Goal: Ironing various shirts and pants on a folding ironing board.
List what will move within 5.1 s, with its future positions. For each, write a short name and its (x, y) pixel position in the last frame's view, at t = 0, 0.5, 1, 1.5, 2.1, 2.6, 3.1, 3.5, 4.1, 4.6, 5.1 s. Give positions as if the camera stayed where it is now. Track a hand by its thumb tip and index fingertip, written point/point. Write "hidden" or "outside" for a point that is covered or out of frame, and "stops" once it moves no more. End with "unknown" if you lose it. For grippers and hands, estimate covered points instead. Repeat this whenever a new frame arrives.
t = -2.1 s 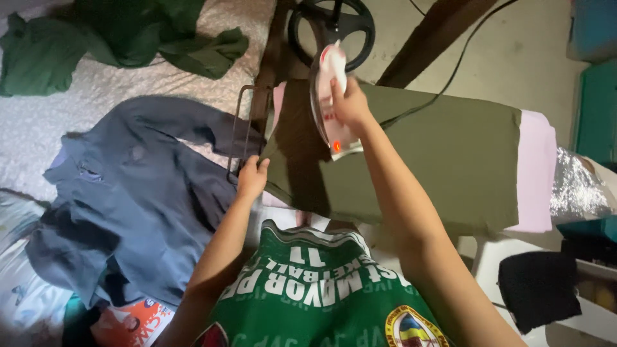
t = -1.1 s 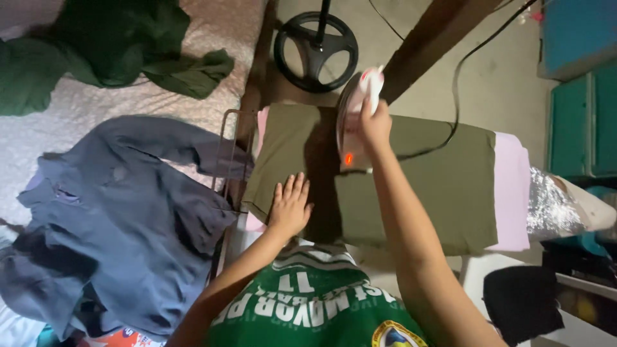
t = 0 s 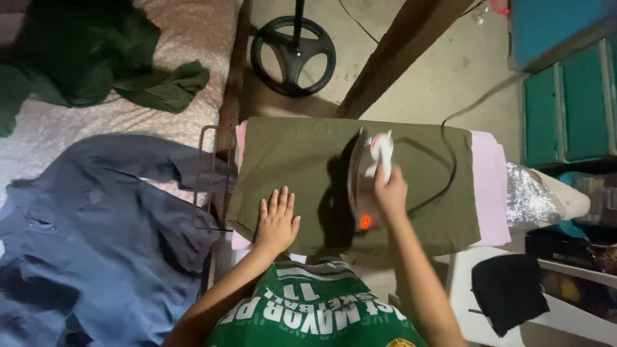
white and chrome clothes iron: (372, 178) (382, 120) (382, 235) (397, 143) (394, 225) (410, 183) (417, 181) (411, 240) (452, 168) (420, 240) (458, 193)
right hand: (380, 167)/(385, 168) (389, 96)/(394, 102) (388, 233)/(392, 234) (405, 122)/(406, 132) (400, 216)/(403, 222) (425, 167)/(423, 177) (427, 160)/(432, 169) (421, 231)/(421, 236) (475, 144)/(475, 154) (432, 231)/(434, 237) (480, 175)/(480, 184)

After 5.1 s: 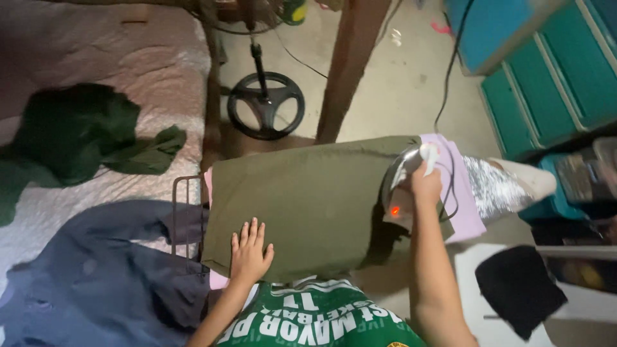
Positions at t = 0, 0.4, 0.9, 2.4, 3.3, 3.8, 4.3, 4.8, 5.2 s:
white and chrome clothes iron: (411, 183) (426, 173) (434, 235) (417, 204) (426, 225) (441, 189) (463, 199) (475, 185) (475, 185)
left hand: (270, 244)/(259, 222) (266, 234)/(242, 217) (244, 225)/(216, 218) (242, 232)/(216, 223) (241, 233)/(214, 223) (240, 234)/(215, 225) (203, 237)/(187, 238) (201, 240)/(193, 246) (195, 240)/(203, 236)
right hand: (423, 162)/(428, 171) (434, 147)/(440, 156) (433, 224)/(437, 228) (419, 191)/(420, 192) (427, 214)/(431, 214) (448, 169)/(450, 170) (466, 182)/(468, 183) (446, 249)/(450, 245) (430, 233)/(429, 237)

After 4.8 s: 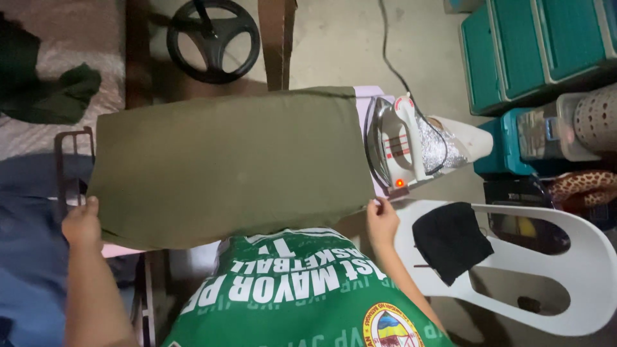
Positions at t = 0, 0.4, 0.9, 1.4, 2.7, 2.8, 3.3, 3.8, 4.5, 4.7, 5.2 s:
white and chrome clothes iron: (395, 145) (395, 145) (395, 145) (395, 145) (395, 145) (395, 145) (392, 111) (351, 110) (230, 121) (207, 109) (165, 75)
olive green shirt: (231, 166) (225, 160) (222, 50) outside (246, 125) (246, 125) (249, 142) (224, 134) (220, 116) (200, 117) (243, 115)
left hand: (98, 194)/(93, 201) (82, 195)/(97, 189) outside/(16, 12) unknown
right hand: (372, 198)/(378, 195) (360, 183)/(361, 187) (425, 17)/(406, 9) outside (405, 170)/(408, 167) (415, 154)/(418, 153) (412, 113)/(426, 108) (386, 133)/(385, 126) (259, 155)/(262, 144) (234, 143)/(239, 132) (177, 99)/(189, 88)

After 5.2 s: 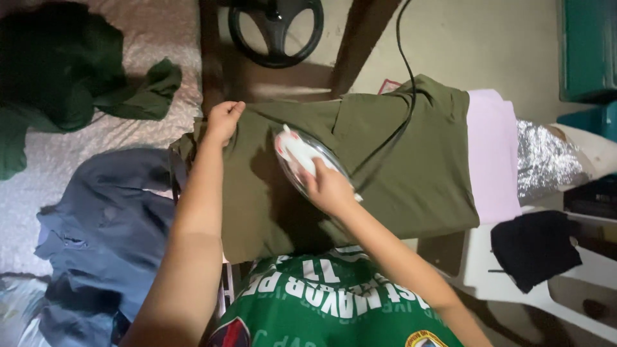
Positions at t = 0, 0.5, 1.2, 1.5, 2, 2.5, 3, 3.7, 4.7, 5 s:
white and chrome clothes iron: (310, 166) (382, 211) (343, 178) (397, 211) (390, 129) (392, 152) (410, 192) (435, 179) (388, 131) (415, 215)
olive green shirt: (352, 166) (331, 167) (306, 180) (332, 180) (327, 180) (324, 181) (330, 177) (333, 174) (322, 182) (325, 178)
left hand: (244, 103)/(243, 107) (246, 100)/(242, 102) (240, 101)/(237, 105) (265, 109)/(260, 114) (330, 120)/(327, 116) (328, 119)/(322, 119) (362, 101)/(355, 105) (343, 89)/(342, 93) (337, 88)/(337, 89) (339, 87)/(340, 89)
right hand: (307, 173)/(315, 158) (391, 229)/(394, 213) (340, 189)/(347, 177) (403, 223)/(406, 213) (394, 128)/(397, 130) (394, 161)/(399, 160) (409, 204)/(414, 200) (431, 189)/(432, 186) (385, 141)/(392, 139) (415, 233)/(421, 221)

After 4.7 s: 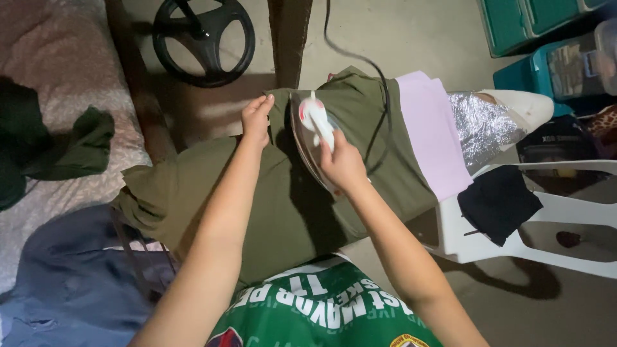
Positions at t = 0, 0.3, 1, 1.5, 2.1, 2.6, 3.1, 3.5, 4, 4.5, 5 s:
white and chrome clothes iron: (317, 137) (364, 214) (350, 104) (413, 220) (399, 134) (421, 205) (412, 158) (401, 141) (337, 198) (207, 190) (335, 200)
olive green shirt: (287, 188) (291, 183) (286, 181) (285, 182) (289, 178) (290, 180) (280, 177) (280, 177) (278, 171) (299, 162) (284, 174)
left hand: (271, 96)/(272, 97) (272, 95)/(275, 97) (273, 97)/(268, 97) (337, 86)/(339, 72) (355, 82)/(351, 83) (358, 85)/(349, 86) (335, 111)/(333, 89) (206, 189)/(182, 174) (138, 195)/(131, 201) (122, 204)/(120, 206) (134, 208)/(130, 213)
right hand: (324, 143)/(332, 139) (374, 225)/(379, 211) (359, 95)/(363, 96) (425, 231)/(428, 220) (409, 136)/(416, 131) (430, 213)/(435, 206) (422, 156)/(427, 154) (413, 131)/(416, 129) (349, 198)/(350, 192) (206, 193)/(218, 184) (346, 200)/(347, 191)

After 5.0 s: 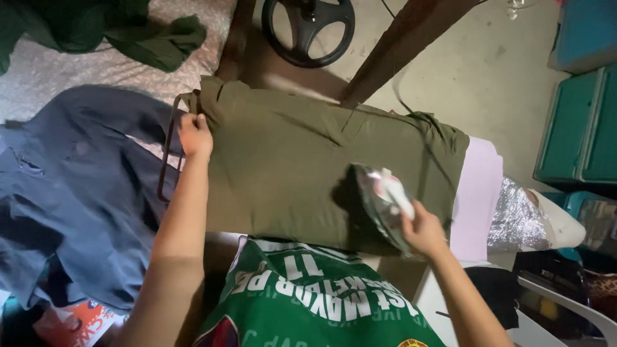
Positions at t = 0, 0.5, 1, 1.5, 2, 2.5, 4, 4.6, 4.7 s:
white and chrome clothes iron: (388, 206) (348, 186) (260, 155) (381, 210) (294, 185) (302, 199) (359, 225) (300, 173) (290, 158)
olive green shirt: (320, 169) (313, 173) (336, 180) (328, 170) (340, 165) (332, 161) (337, 164) (354, 185) (354, 189)
left hand: (202, 113)/(195, 116) (199, 132)/(198, 133) (190, 129)/(194, 131) (191, 128)/(194, 129) (203, 134)/(205, 136) (201, 148)/(199, 152) (206, 209)/(204, 207) (215, 146)/(205, 141) (219, 152)/(211, 147)
right hand: (399, 212)/(402, 205) (360, 196)/(363, 185) (258, 161)/(270, 153) (395, 223)/(396, 209) (297, 197)/(303, 184) (305, 210)/(311, 200) (365, 241)/(367, 226) (301, 180)/(310, 172) (292, 163)/(302, 155)

